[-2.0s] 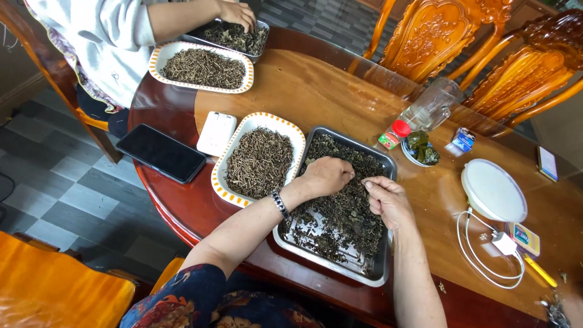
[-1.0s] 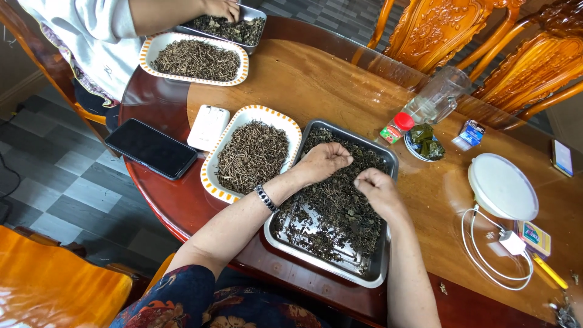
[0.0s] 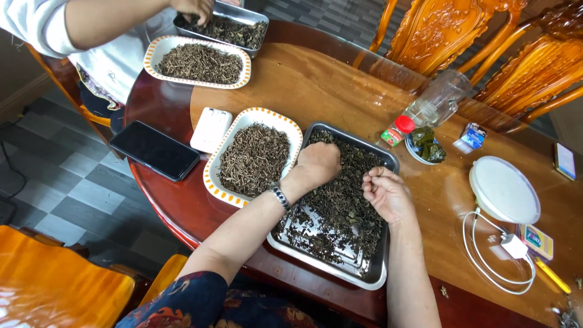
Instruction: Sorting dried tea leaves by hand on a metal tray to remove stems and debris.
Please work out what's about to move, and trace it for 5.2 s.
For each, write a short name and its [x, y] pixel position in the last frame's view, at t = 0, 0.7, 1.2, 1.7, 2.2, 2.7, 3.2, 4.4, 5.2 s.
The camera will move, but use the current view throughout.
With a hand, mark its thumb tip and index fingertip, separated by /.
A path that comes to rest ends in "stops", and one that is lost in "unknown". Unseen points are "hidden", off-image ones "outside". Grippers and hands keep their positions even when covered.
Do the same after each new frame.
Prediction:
left hand: [338, 166]/[334, 169] [344, 167]/[343, 169] [354, 164]/[357, 161] [357, 158]/[357, 156] [340, 141]/[344, 144] [344, 156]/[346, 155] [337, 167]/[334, 165] [350, 141]/[348, 148] [341, 142]/[351, 138]
right hand: [372, 180]/[371, 173] [358, 189]/[356, 182] [369, 175]/[368, 174] [364, 178]/[367, 173] [362, 190]/[359, 185] [363, 190]/[358, 182] [362, 185]/[359, 180] [353, 190]/[350, 185] [375, 174]/[376, 171]

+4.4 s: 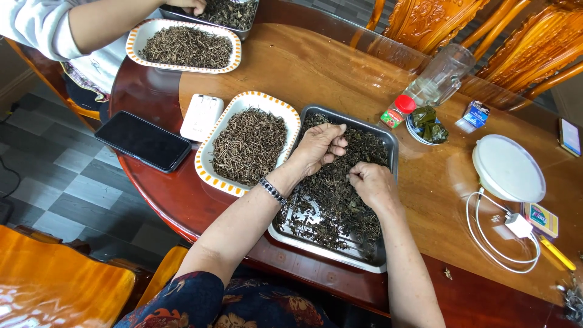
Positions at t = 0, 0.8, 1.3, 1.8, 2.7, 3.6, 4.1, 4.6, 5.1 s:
left hand: [345, 126]/[343, 134] [336, 127]/[346, 123] [333, 127]/[345, 120] [346, 143]/[350, 144] [340, 166]/[342, 168] [354, 157]/[356, 165] [341, 147]/[347, 147] [349, 154]/[349, 150] [350, 181]/[356, 178]
right hand: [350, 177]/[347, 172] [373, 160]/[374, 157] [336, 181]/[338, 175] [351, 163]/[350, 172] [356, 180]/[353, 178] [353, 170]/[356, 164] [355, 191]/[351, 182] [352, 192]/[349, 188] [375, 162]/[376, 161]

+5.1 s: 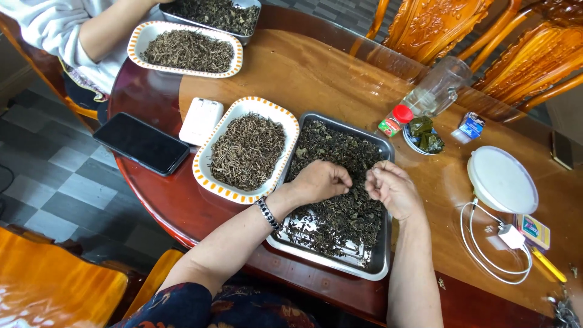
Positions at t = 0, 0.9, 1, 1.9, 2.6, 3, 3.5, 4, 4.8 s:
left hand: [348, 189]/[354, 186] [341, 193]/[340, 194] [341, 186]/[340, 189] [338, 173]/[336, 173] [345, 170]/[341, 169] [343, 166]/[345, 166] [329, 175]/[329, 178] [330, 179]/[329, 183] [339, 178]/[339, 178]
right hand: [373, 170]/[374, 170] [370, 176]/[371, 173] [364, 185]/[364, 181] [343, 198]/[342, 195] [367, 173]/[367, 172] [366, 177]/[365, 170] [357, 186]/[354, 186] [359, 207]/[360, 203] [364, 175]/[359, 184]

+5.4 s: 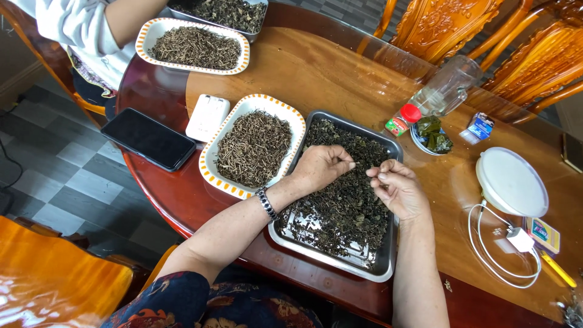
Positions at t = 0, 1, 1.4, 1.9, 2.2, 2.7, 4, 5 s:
handful of dried tea leaves: hidden hidden hidden hidden hidden hidden [336, 231] [356, 189]
left hand: [351, 165]/[354, 163] [341, 146]/[344, 153] [334, 137]/[338, 151] [335, 143]/[339, 146] [334, 146]/[335, 149] [259, 95]/[277, 114] [303, 238]/[328, 186] [347, 214]/[353, 176]
right hand: [380, 176]/[383, 171] [332, 201]/[329, 198] [360, 187]/[358, 188] [388, 199]/[377, 192] [398, 173]/[375, 179] [347, 106]/[319, 116] [348, 256]/[370, 208] [359, 205]/[362, 182]

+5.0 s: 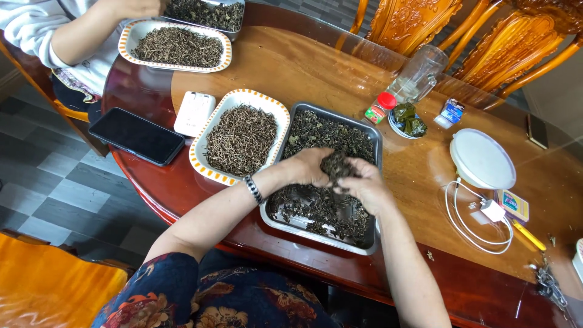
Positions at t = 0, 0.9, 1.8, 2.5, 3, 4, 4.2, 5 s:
rectangular metal tray of tea leaves: [324, 177] [324, 177] [315, 204] stops
left hand: [330, 191]/[333, 157] [314, 228]/[320, 215] [289, 217]/[295, 208] [325, 167]/[327, 163] [327, 160]/[329, 159] [331, 151]/[329, 155] [330, 150]/[329, 152] [324, 143]/[333, 139]
right hand: [340, 183]/[342, 163] [321, 234]/[328, 234] [336, 239]/[340, 227] [332, 190]/[332, 174] [349, 174]/[347, 168] [357, 166]/[352, 165] [357, 169]/[354, 163] [360, 172]/[355, 167]

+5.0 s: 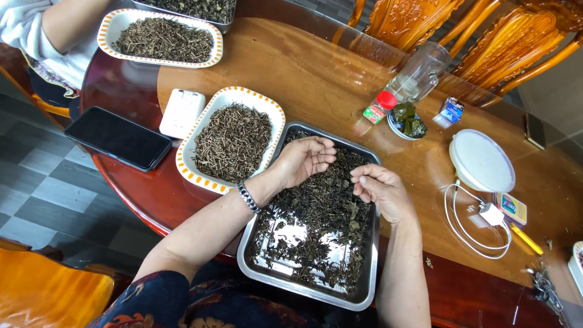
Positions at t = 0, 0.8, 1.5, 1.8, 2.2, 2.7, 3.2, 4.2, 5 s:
left hand: [322, 147]/[332, 144] [328, 171]/[325, 171] [325, 174]/[322, 176] [327, 175]/[324, 176] [330, 177]/[331, 174] [331, 173]/[334, 169] [324, 179]/[323, 178] [325, 168]/[321, 170] [318, 161]/[314, 161]
right hand: [360, 179]/[355, 173] [350, 179]/[347, 177] [340, 200]/[337, 193] [345, 186]/[345, 184] [342, 191]/[343, 189] [338, 196]/[337, 189] [351, 179]/[353, 181] [361, 170]/[358, 173] [360, 174]/[356, 169]

